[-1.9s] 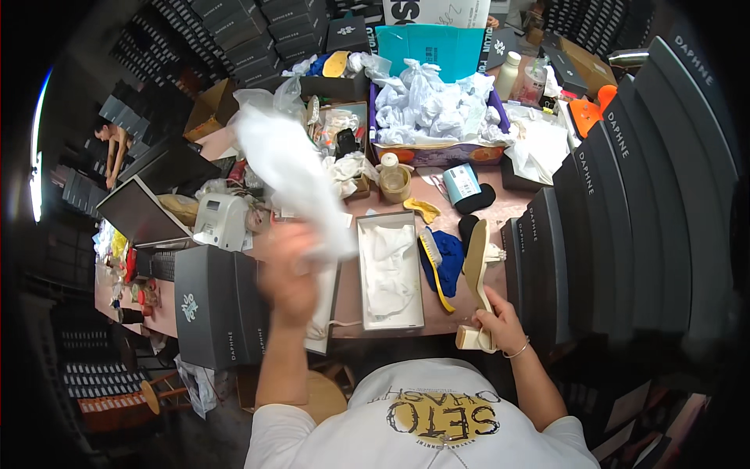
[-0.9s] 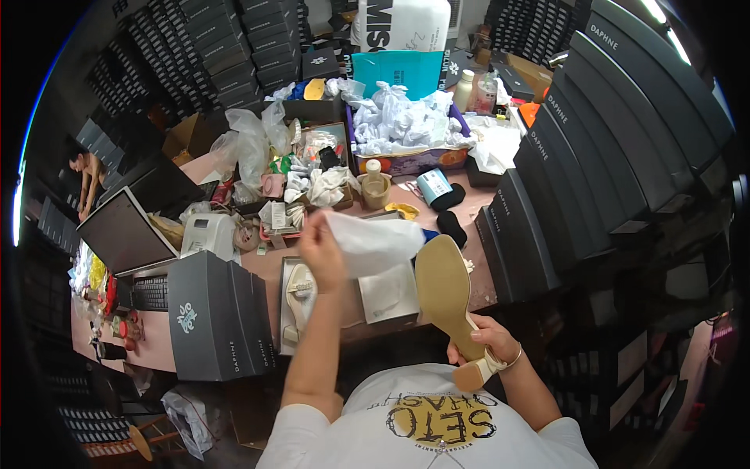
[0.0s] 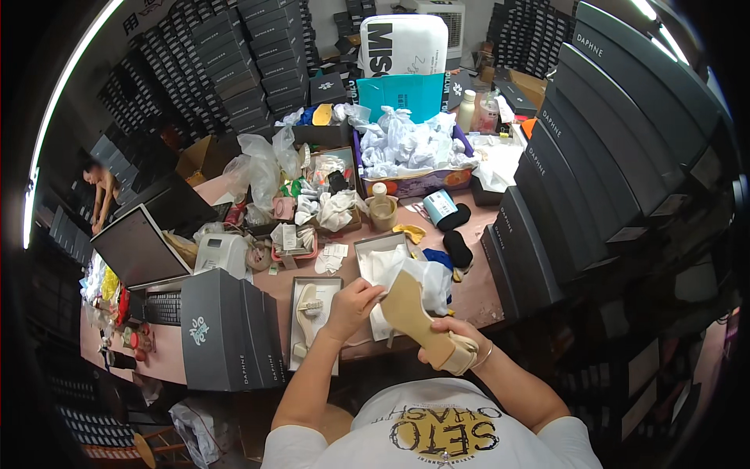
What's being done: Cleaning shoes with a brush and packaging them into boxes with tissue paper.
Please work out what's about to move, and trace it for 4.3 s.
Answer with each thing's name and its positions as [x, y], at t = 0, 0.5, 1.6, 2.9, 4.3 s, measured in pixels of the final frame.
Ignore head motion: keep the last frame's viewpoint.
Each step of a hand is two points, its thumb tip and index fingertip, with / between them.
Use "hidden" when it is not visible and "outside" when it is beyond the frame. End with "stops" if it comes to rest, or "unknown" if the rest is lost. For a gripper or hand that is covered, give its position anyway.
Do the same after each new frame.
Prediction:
cream block-heel sandal: [422, 322] [484, 322] [453, 373] [428, 290] hidden
white tissue shoe bag: [424, 283] [414, 289] [447, 426] [403, 213] [435, 257]
white tissue shoe bag: [377, 263] [377, 263] [377, 263] [377, 263] [390, 288]
left hand: [375, 296]/[379, 288] [385, 296]/[390, 299] [433, 418]/[416, 396] [373, 253]/[373, 249] [403, 296]/[388, 273]
right hand: [437, 320]/[414, 330] [488, 362]/[471, 340] [467, 399]/[446, 387] [449, 288]/[425, 305] [436, 283]/[431, 272]

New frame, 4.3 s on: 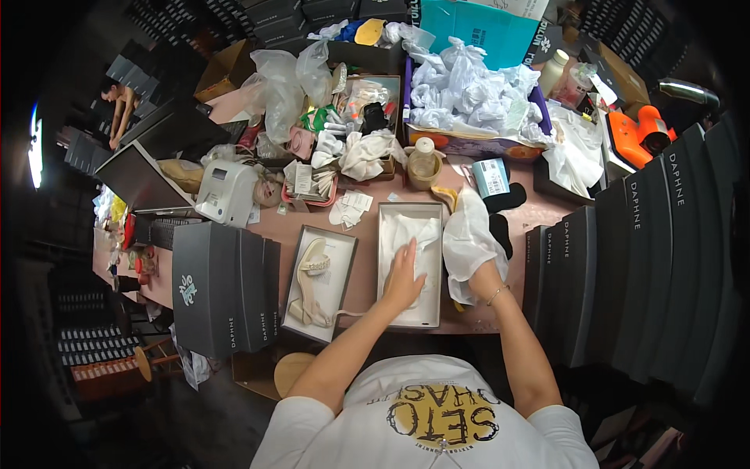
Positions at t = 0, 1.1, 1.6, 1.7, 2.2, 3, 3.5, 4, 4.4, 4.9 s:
cream block-heel sandal: [309, 285] [309, 285] [309, 285] [319, 285] [309, 329] [363, 321] [346, 297] [344, 283] [318, 334] [285, 292]
white tissue shoe bag: [412, 244] [353, 338] [349, 397] [355, 397] [335, 366] [380, 352] [402, 339] [389, 336] [356, 291] [333, 245]
white tissue stuffing wad: hidden hidden hidden hidden hidden [346, 291] [363, 276] [399, 292] [386, 296] [367, 302]
left hand: [422, 275]/[412, 245] [302, 363]/[290, 347] [306, 410]/[301, 395] [308, 406]/[303, 390] [293, 373]/[291, 360] [355, 323]/[376, 312] [375, 310]/[387, 301] [371, 305]/[376, 290] [321, 299]/[334, 298] [284, 283]/[291, 270]
right hand: [463, 269]/[461, 254] [339, 353]/[341, 350] [323, 299]/[337, 285] [317, 291]/[331, 279] [317, 325]/[319, 327] [429, 334]/[409, 339] [399, 312]/[391, 288] [383, 334]/[369, 297] [380, 328]/[349, 318] [418, 307]/[406, 296]

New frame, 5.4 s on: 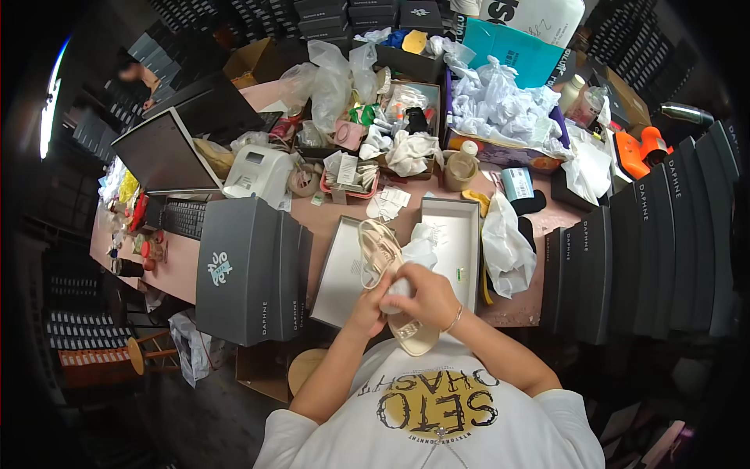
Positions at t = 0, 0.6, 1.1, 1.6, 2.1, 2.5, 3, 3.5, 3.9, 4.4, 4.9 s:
cream block-heel sandal: [390, 279] [404, 285] [413, 284] [391, 324] [402, 266] [399, 287] [409, 287] [410, 286] [413, 290] [413, 294] [413, 306]
white tissue shoe bag: [421, 247] [433, 261] [449, 268] [430, 335] [437, 253] [436, 267] [440, 269] [447, 268] [450, 273] [439, 270] [444, 278]
white tissue stuffing wad: [400, 290] [405, 330] [410, 326] [365, 330] [372, 239] hidden hidden hidden hidden hidden hidden
left hand: [383, 273]/[396, 266] [400, 280]/[413, 276] [408, 280]/[419, 272] [405, 284]/[415, 287] [406, 266]/[412, 260] [379, 273]/[398, 270] [386, 275]/[409, 273] [396, 271]/[418, 272] [398, 277]/[419, 273] [398, 285]/[420, 279] [395, 290]/[420, 287]
right hand: [393, 296]/[406, 279] [409, 344]/[410, 321] [416, 362]/[417, 335] [447, 317]/[419, 283] [430, 327]/[436, 265] [407, 325]/[414, 282] [413, 315]/[419, 278] [412, 321]/[421, 283] [411, 319]/[422, 269] [420, 330]/[427, 283] [418, 324]/[418, 293]

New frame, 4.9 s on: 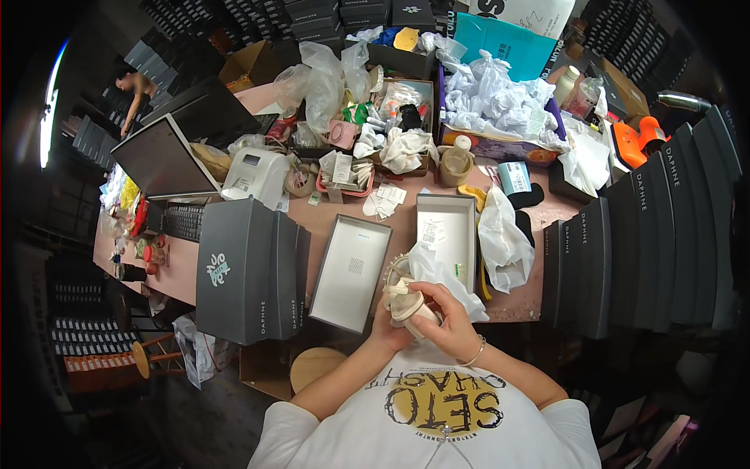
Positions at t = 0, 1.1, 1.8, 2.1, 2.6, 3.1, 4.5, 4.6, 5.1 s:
cream block-heel sandal: [408, 301] [407, 310] [430, 282] [428, 285] [425, 286] [425, 287] [425, 293] [424, 293] [441, 299]
white tissue shoe bag: [439, 273] [424, 273] [400, 265] [408, 260] [405, 259] [409, 259] [413, 261] stops
left hand: [391, 286]/[416, 283] [393, 294]/[414, 288] [410, 295]/[411, 286] [412, 296]/[413, 285] [413, 296]/[410, 281] [413, 296]/[410, 282] [412, 302]/[410, 287] [412, 303]/[412, 288] [428, 315]/[433, 297]
right hand: [413, 319]/[412, 288] [420, 311]/[411, 290] [422, 308]/[430, 277] [418, 312]/[428, 280] [414, 310]/[424, 278] [412, 311]/[423, 285] [411, 318]/[422, 289] [412, 318]/[423, 288] [436, 322]/[440, 282]

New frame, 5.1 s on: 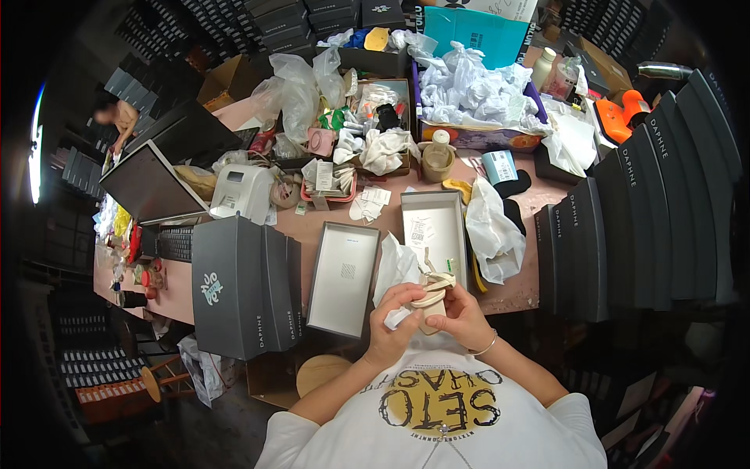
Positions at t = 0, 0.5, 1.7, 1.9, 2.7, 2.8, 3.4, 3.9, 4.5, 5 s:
cream block-heel sandal: [431, 298] [440, 295] [438, 292] [438, 293] [435, 296] [436, 297] [440, 297] [437, 303] [428, 290] [396, 287]
white tissue shoe bag: [396, 267] [400, 253] [426, 268] [429, 264] [424, 326] [424, 326] [438, 259] [434, 262] [428, 255] [405, 329]
left hand: [419, 315]/[422, 296] [422, 320]/[423, 304] [419, 295]/[416, 290] [419, 296]/[414, 294] [413, 281]/[424, 283] [413, 283]/[422, 285] [417, 309]/[418, 299] [418, 315]/[423, 294] [402, 296]/[410, 280] [361, 262]/[385, 263]
right hand: [428, 321]/[428, 280] [432, 326]/[434, 279] [424, 312]/[431, 285] [422, 318]/[432, 287] [428, 309]/[433, 278] [426, 311]/[432, 280] [422, 323]/[429, 294] [430, 315]/[431, 284] [423, 314]/[431, 267] [421, 314]/[428, 264]

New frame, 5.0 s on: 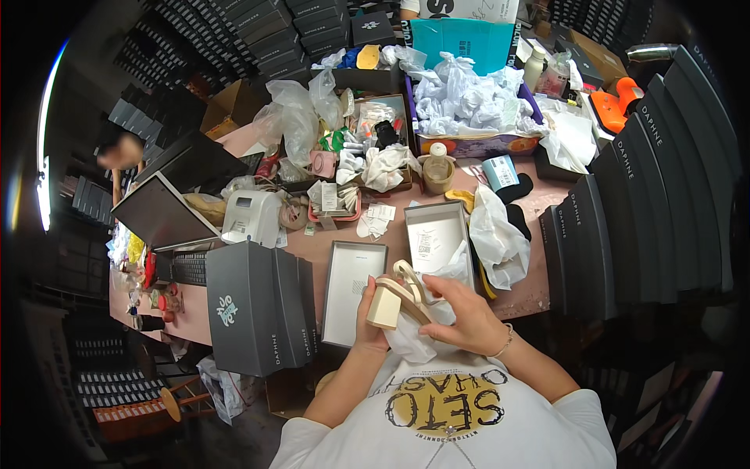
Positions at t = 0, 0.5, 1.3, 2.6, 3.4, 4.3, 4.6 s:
cream block-heel sandal: [401, 300] [463, 290] [450, 308] [442, 315] stops
white tissue shoe bag: [412, 340] [430, 298] [449, 266] stops
left hand: [367, 279]/[390, 278] [431, 299]/[434, 281] [438, 318]/[439, 298] [437, 321]/[434, 304] [429, 324]/[433, 308] [435, 324]/[433, 307] [444, 323]/[436, 301]
right hand: [426, 325]/[429, 276] [452, 313]/[445, 285] [452, 313]/[445, 294] stops

